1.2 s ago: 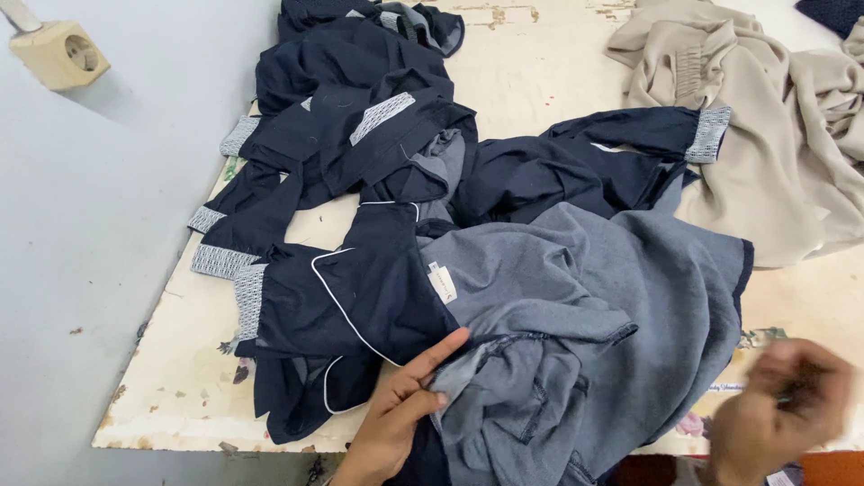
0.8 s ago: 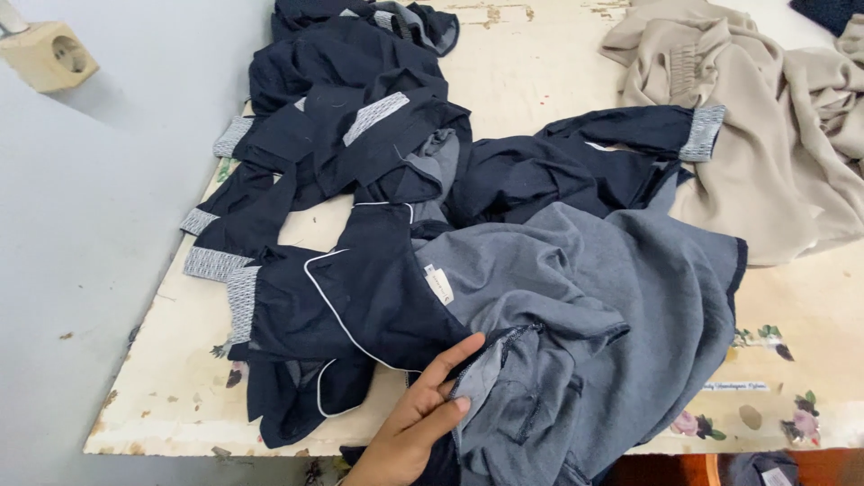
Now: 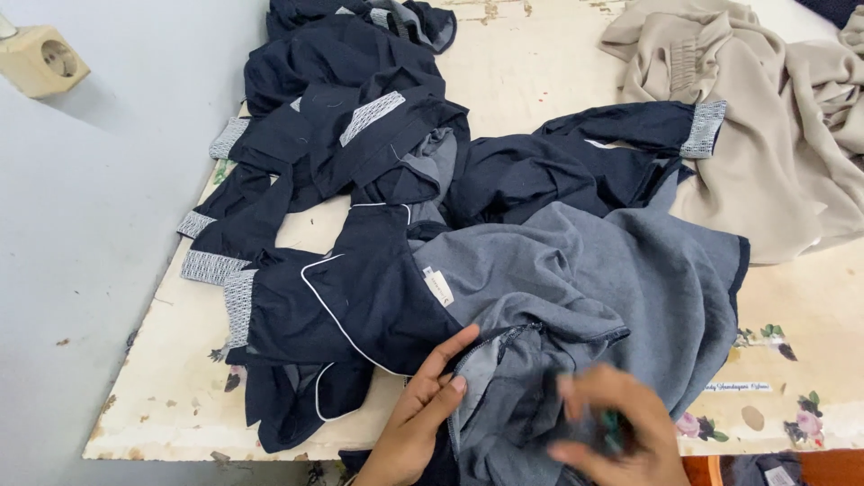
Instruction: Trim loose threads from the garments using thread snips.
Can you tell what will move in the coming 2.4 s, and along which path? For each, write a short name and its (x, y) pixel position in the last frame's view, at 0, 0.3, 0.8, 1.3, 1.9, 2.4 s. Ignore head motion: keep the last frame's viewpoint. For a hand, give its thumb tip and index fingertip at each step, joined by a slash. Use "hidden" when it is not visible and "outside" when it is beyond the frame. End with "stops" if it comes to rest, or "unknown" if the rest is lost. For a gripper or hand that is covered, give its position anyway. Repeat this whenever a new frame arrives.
green-handled thread snips: (612, 427) (554, 392) (543, 400) (540, 407) (527, 415) (560, 480)
left hand: (464, 375)/(475, 328) (460, 382)/(472, 334) (465, 390)/(468, 334) stops
right hand: (553, 445)/(567, 395) (520, 396)/(531, 371) (519, 405)/(527, 386) (519, 409)/(526, 400) (509, 418)/(514, 406) (548, 468)/(514, 450)

